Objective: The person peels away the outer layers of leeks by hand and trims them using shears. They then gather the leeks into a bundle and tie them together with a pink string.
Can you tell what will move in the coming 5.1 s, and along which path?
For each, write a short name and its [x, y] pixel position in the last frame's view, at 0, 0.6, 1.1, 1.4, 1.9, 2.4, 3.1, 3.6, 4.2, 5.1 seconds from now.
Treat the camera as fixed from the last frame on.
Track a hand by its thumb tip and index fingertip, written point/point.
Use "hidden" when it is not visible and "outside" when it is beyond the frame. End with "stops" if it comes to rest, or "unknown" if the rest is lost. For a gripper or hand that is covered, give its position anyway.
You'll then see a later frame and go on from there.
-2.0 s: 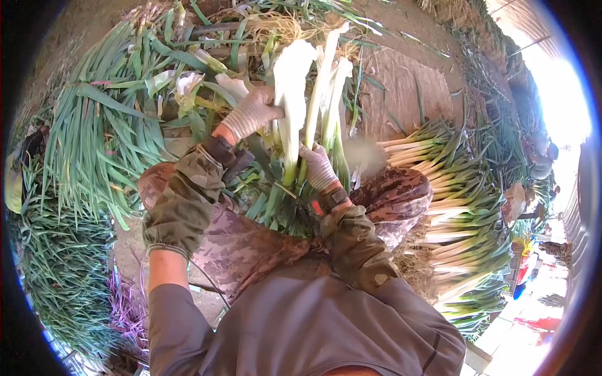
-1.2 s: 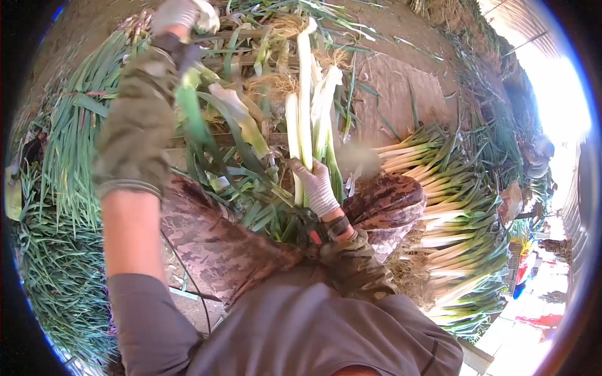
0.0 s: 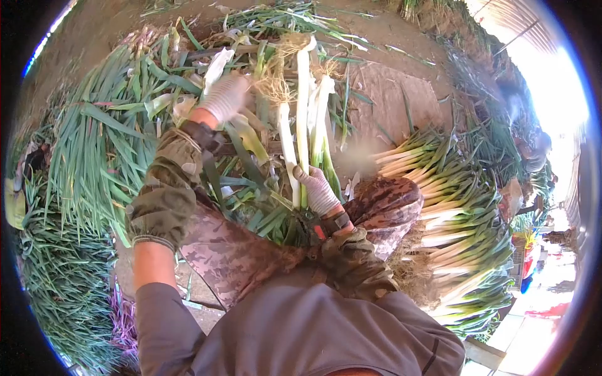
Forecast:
pair of leeks: [296, 146] [288, 102] [312, 131] [383, 133] [467, 297] hidden hidden hidden hidden hidden
pair of leeks: [320, 139] [329, 152] stops
left hand: [247, 95]/[241, 91] [279, 79]/[280, 80] [310, 84]/[306, 75] [395, 145]/[403, 111] [217, 94]/[211, 54] [239, 104]/[234, 77] [215, 90]/[211, 78] [227, 111]/[216, 96] [220, 126]/[212, 118] [214, 119]/[207, 110]
right hand: [294, 168]/[288, 171] [280, 142]/[279, 138] [367, 107]/[377, 68] [446, 112]/[450, 112] [448, 299]/[452, 311] [385, 203]/[374, 192] [235, 239]/[225, 229] [246, 232]/[238, 223] [250, 231]/[241, 221] [245, 234]/[238, 224]

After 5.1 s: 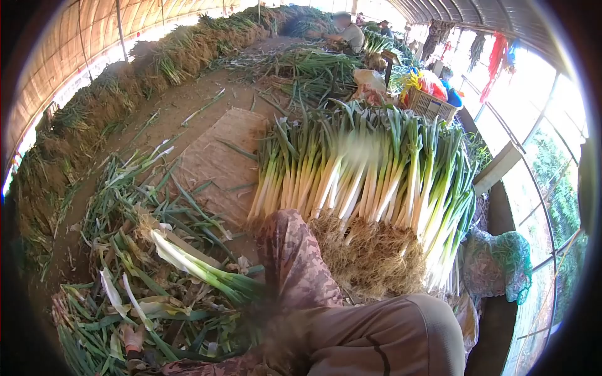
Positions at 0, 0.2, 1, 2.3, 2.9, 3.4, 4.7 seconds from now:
pair of leeks: [207, 274] [207, 274] [207, 274] [181, 304] [188, 268] [194, 258] [184, 285]
left hand: [143, 328]/[135, 325] [140, 330]/[130, 326] [142, 332]/[132, 323] [147, 297]/[143, 294] [112, 311]/[98, 314] [160, 285]/[151, 283] [146, 291]/[146, 283]
right hand: outside/[209, 375] outside outside [182, 314]/[178, 306] [183, 280]/[187, 276] [192, 271]/[196, 262] [182, 299]/[181, 294]

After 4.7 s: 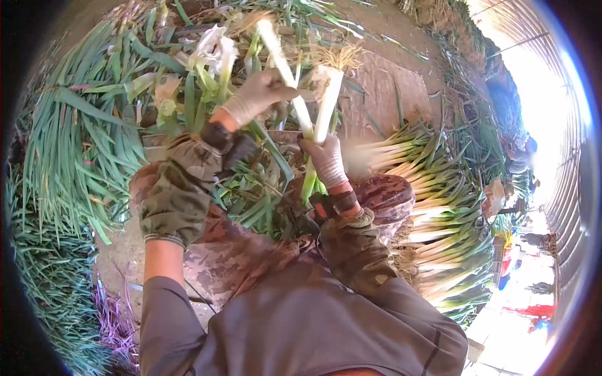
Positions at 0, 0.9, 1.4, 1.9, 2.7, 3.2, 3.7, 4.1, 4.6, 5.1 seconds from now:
pair of leeks: [315, 134] [305, 130] [290, 112] [278, 88] [332, 84] [265, 1] [370, 139] [476, 163] [446, 295] hidden
left hand: [296, 95]/[294, 89] [265, 58]/[268, 56] [291, 78]/[284, 72] [298, 82]/[284, 40] [275, 118]/[292, 63] outside [349, 173]/[365, 143] [494, 137]/[533, 135] [124, 57]/[132, 20] [194, 86]/[177, 81]
right hand: [301, 140]/[301, 134] [322, 94]/[323, 90] [278, 95]/[280, 91] [269, 114]/[277, 116] [341, 93]/[347, 86] [443, 49]/[489, 38] [420, 167]/[427, 148] [479, 244]/[482, 241] [432, 305]/[428, 311] [360, 158]/[373, 147]

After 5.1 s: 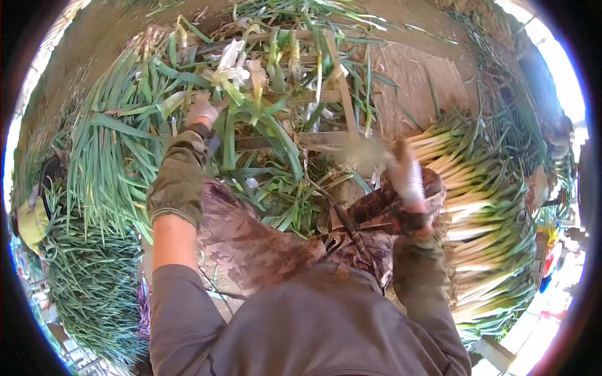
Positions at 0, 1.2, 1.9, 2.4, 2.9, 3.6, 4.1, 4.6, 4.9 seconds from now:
dark shears: [344, 218] [344, 218] [344, 218] [311, 205] [309, 204] [311, 204] [313, 204] [317, 188] [293, 191]
left hand: [222, 100]/[205, 97] [228, 44]/[227, 40] [250, 196]/[246, 190] [215, 199]/[200, 206] [221, 186]/[208, 185] [251, 193]/[244, 182] [280, 139]/[275, 127] [276, 197]/[274, 195] [157, 132]/[156, 118]
right hand: [382, 154]/[397, 142] [332, 29]/[334, 26] [312, 215]/[316, 203] [322, 211]/[324, 207] [317, 208]/[319, 200] [322, 213]/[326, 206] [322, 210]/[327, 205] [325, 199]/[326, 189] [307, 204]/[304, 192]

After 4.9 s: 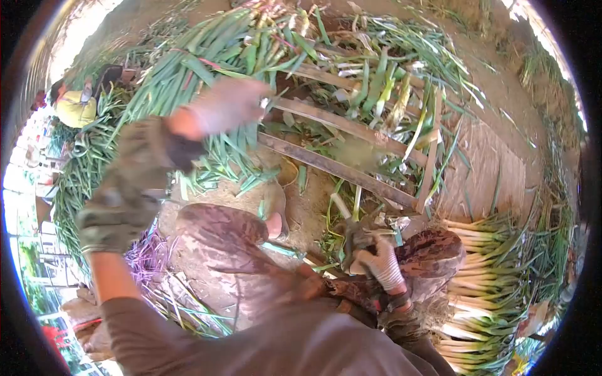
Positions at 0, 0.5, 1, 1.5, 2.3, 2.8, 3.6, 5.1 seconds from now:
large bundle of unpeeled leeks: [212, 70] [212, 70] [219, 71] [214, 71] [347, 149] [359, 179] [334, 137] [302, 140]
left hand: [259, 119]/[263, 103] [163, 126]/[137, 100] [182, 73]/[163, 62] [225, 82]/[218, 75] [372, 241]/[388, 224] [328, 202]/[324, 193] [316, 112]/[308, 114] [236, 273]/[235, 274]
right hand: [357, 253]/[360, 240] [278, 265]/[280, 250] [234, 94]/[249, 93] [234, 77]/[237, 80] [389, 235]/[384, 227] [432, 231]/[422, 225] [358, 173]/[349, 171] [327, 202]/[337, 186]

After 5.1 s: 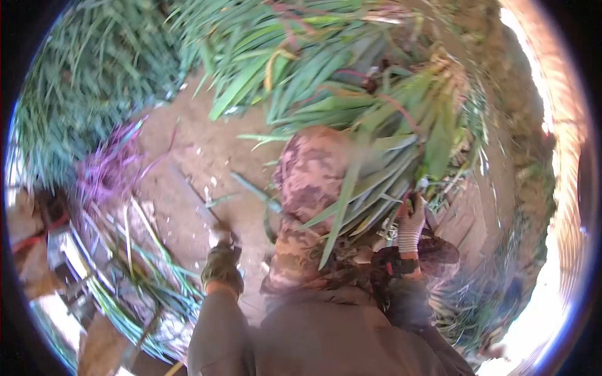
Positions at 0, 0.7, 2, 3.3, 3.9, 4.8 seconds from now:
large bundle of unpeeled leeks: [395, 136] [395, 136] [398, 120] [391, 114] stops
long knife: [198, 200] [186, 185] [379, 227] [460, 211] [423, 141] [460, 175]
pink string: [402, 113] [402, 113] [402, 113] outside hidden hidden
pink string: [456, 83] [456, 83] [456, 83] [456, 83] [461, 98] [470, 14]
left hand: [228, 226]/[224, 226] [230, 258]/[226, 263] [421, 135]/[422, 131] outside [478, 96]/[476, 91] [496, 40]/[489, 33]
right hand: [405, 203]/[415, 192] [443, 231]/[454, 215] [394, 309]/[400, 295] [466, 265]/[463, 261] [446, 177]/[443, 178] [469, 205]/[466, 202]

